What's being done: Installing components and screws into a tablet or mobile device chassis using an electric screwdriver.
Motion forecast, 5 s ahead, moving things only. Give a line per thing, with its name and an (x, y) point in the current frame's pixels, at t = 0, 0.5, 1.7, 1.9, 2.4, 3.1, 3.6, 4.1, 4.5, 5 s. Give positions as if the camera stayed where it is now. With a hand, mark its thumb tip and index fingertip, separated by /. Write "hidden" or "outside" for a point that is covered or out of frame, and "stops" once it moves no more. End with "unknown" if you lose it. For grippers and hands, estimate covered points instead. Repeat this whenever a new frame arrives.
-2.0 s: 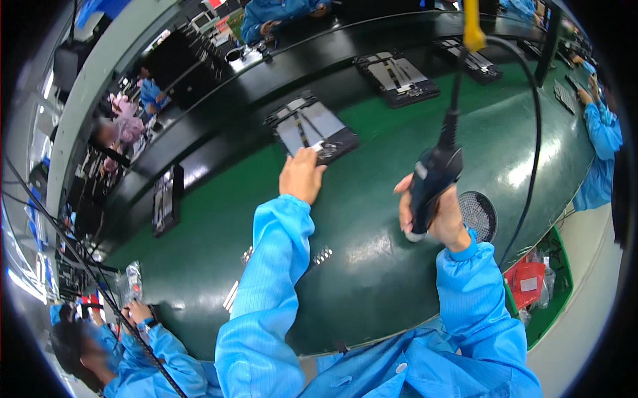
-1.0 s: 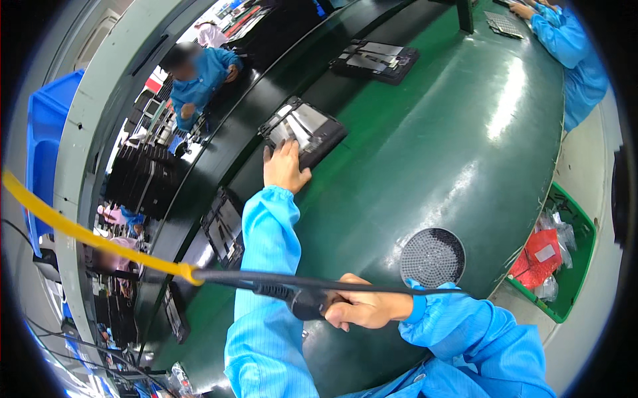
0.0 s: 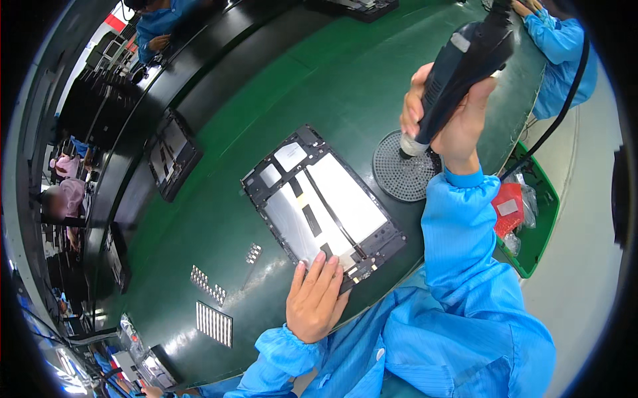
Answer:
black corded electric screwdriver: (459, 75) (443, 76) (349, 118) (278, 143) (216, 165) (219, 185) (243, 158) (423, 66) (442, 63) (419, 61)
left hand: (344, 292)/(341, 269) (340, 281)/(343, 273) (275, 216)/(273, 214) (276, 211)/(274, 209) (281, 212)/(278, 211) (280, 211)/(279, 211) (232, 245)/(230, 240) (262, 263)/(247, 259) (257, 269)/(246, 261) (257, 270)/(246, 265)
right hand: (497, 79)/(408, 75) (477, 76)/(398, 76) (445, 123)/(291, 133) (345, 148)/(238, 161) (221, 169)/(206, 180) (217, 220)/(209, 198) (219, 223)/(214, 196) (344, 116)/(348, 73) (385, 86)/(398, 74) (369, 97)/(383, 83)

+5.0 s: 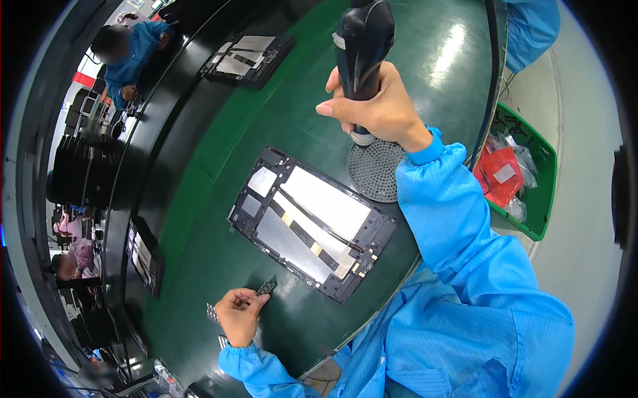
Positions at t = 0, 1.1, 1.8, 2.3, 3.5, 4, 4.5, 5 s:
black corded electric screwdriver: (363, 58) (180, 203) (195, 204) (191, 207) (335, 138) (332, 141) (327, 164) (320, 175)
black tablet chassis with silver panel: (312, 224) (312, 224) (312, 224) (316, 222) (181, 190) (177, 193) (159, 239) (159, 239)
black tablet chassis with silver panel: (247, 59) (247, 59) (247, 59) (247, 59) (247, 59) (247, 59) (247, 59) (194, 117)
short clear strip of small metal components: (267, 287) (250, 277) stops
left hand: (266, 296)/(255, 293) (259, 281)/(254, 281) (253, 289)/(250, 284) (307, 290)/(302, 278) (195, 222)/(190, 215) (173, 205)/(178, 191) (217, 162)/(217, 149) (198, 157)/(193, 151)
right hand: (322, 111)/(333, 92) (189, 260)/(185, 240) (203, 260)/(195, 243) (196, 258)/(190, 239) (294, 191)/(289, 153) (293, 196)/(287, 161) (288, 213)/(300, 194) (297, 221)/(291, 195)

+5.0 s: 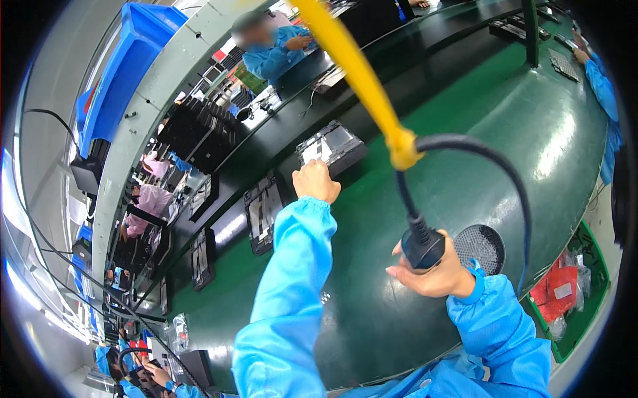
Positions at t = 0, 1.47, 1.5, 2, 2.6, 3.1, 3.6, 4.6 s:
black corded electric screwdriver: (423, 249) (496, 170) (497, 169) (507, 189) (372, 242) (365, 240) (341, 241) (341, 247)
black tablet chassis with silver panel: (331, 149) (401, 279) stops
left hand: (323, 183)/(320, 176) (404, 357)/(413, 351) (403, 358)/(411, 353) (351, 327)/(351, 320) (361, 281)/(358, 278) (364, 281)/(362, 279) (363, 280)/(358, 276) (318, 293)/(319, 287)
right hand: (391, 276)/(396, 255) (451, 194)/(464, 180) (451, 195)/(464, 180) (457, 201)/(468, 181) (333, 274)/(334, 252) (329, 272)/(330, 252) (312, 274)/(313, 255) (317, 280)/(315, 263)

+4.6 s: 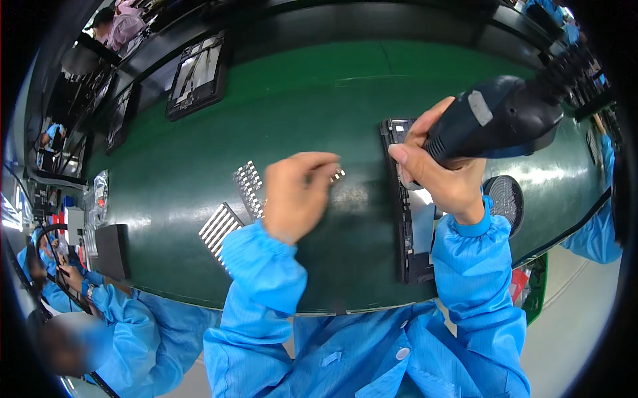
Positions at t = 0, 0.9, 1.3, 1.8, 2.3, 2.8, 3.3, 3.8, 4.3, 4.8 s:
black corded electric screwdriver: (483, 124) (553, 180) (549, 179) (555, 167) (570, 176) (572, 161) (563, 156) (560, 150) (568, 185) (524, 134)
short clear strip of small metal components: (337, 176) (340, 185) (338, 184) (332, 184) (326, 183) (320, 183) stops
left hand: (338, 172)/(339, 164) (341, 191)/(329, 186) (338, 191)/(326, 188) (378, 191)/(372, 188) (389, 195)/(384, 194) (416, 220)/(413, 221) (421, 226)/(422, 228) (424, 225)/(426, 226) (434, 239)/(439, 235) (325, 159)/(320, 153)
right hand: (396, 151)/(418, 126) (484, 185)/(508, 158) (485, 188)/(504, 157) (503, 170)/(518, 135) (536, 165)/(545, 142) (547, 146)/(552, 142) (534, 144)/(541, 141) (531, 142)/(538, 138) (537, 167)/(552, 155) (447, 137)/(465, 109)

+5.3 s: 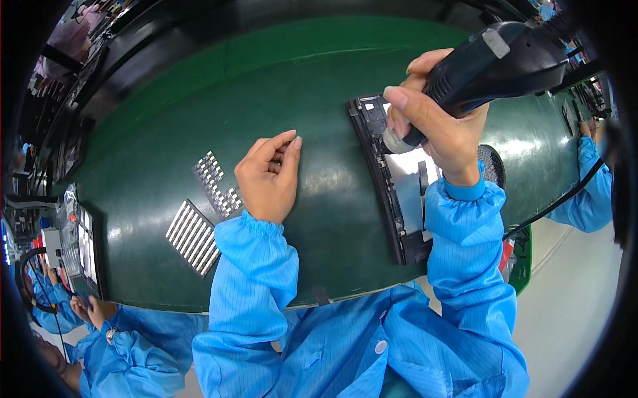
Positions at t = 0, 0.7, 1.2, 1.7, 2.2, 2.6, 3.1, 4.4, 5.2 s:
black corded electric screwdriver: (477, 77) (465, 88) (471, 84) (458, 114) (551, 131) (543, 144) (487, 132) (493, 121) (495, 123)
black tablet chassis with silver panel: (414, 179) (414, 179) (414, 179) (414, 179) (406, 164) (371, 91) (281, 22) stops
left hand: (296, 143)/(292, 135) (298, 152)/(297, 142) (330, 170)/(329, 152) (320, 178)/(333, 168) (396, 239)/(400, 213) (384, 167)/(394, 136) (373, 82)/(376, 74) (400, 161)/(415, 147) (400, 162)/(413, 148)
right hand: (391, 94)/(404, 70) (375, 112)/(399, 83) (381, 108)/(408, 83) (375, 127)/(403, 101) (514, 126)/(499, 88) (570, 167)/(505, 121) (520, 151)/(449, 139) (447, 134)/(466, 95) (443, 133)/(465, 98)

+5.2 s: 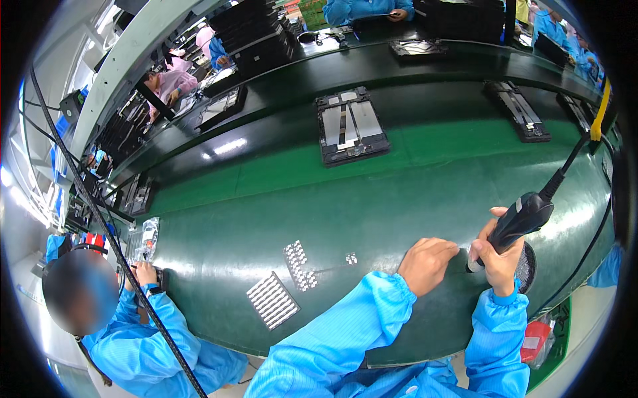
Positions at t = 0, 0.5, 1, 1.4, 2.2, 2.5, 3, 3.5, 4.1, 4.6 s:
black corded electric screwdriver: (515, 225) (515, 228) (497, 223) (490, 222) (493, 221) (502, 219) (487, 224) (481, 224) (478, 221) (468, 225)
black tablet chassis with silver panel: (351, 125) (351, 125) (330, 124) (327, 125) (327, 127) (334, 129) stops
left hand: (444, 261)/(455, 250) (444, 260)/(455, 248) (355, 142)/(354, 137) (338, 139)/(342, 135) (342, 131)/(347, 125) (303, 115)/(305, 111) (311, 146)/(310, 144) (300, 146)/(298, 146) (288, 140)/(288, 138) (384, 109)/(389, 105)
right hand: (473, 240)/(494, 207) (470, 242)/(491, 211) (460, 242)/(475, 214) (457, 241)/(472, 229) (457, 243)/(472, 231) (460, 239)/(475, 210) (458, 243)/(471, 223) (459, 243)/(473, 222) (457, 243)/(469, 222) (455, 245)/(466, 220)

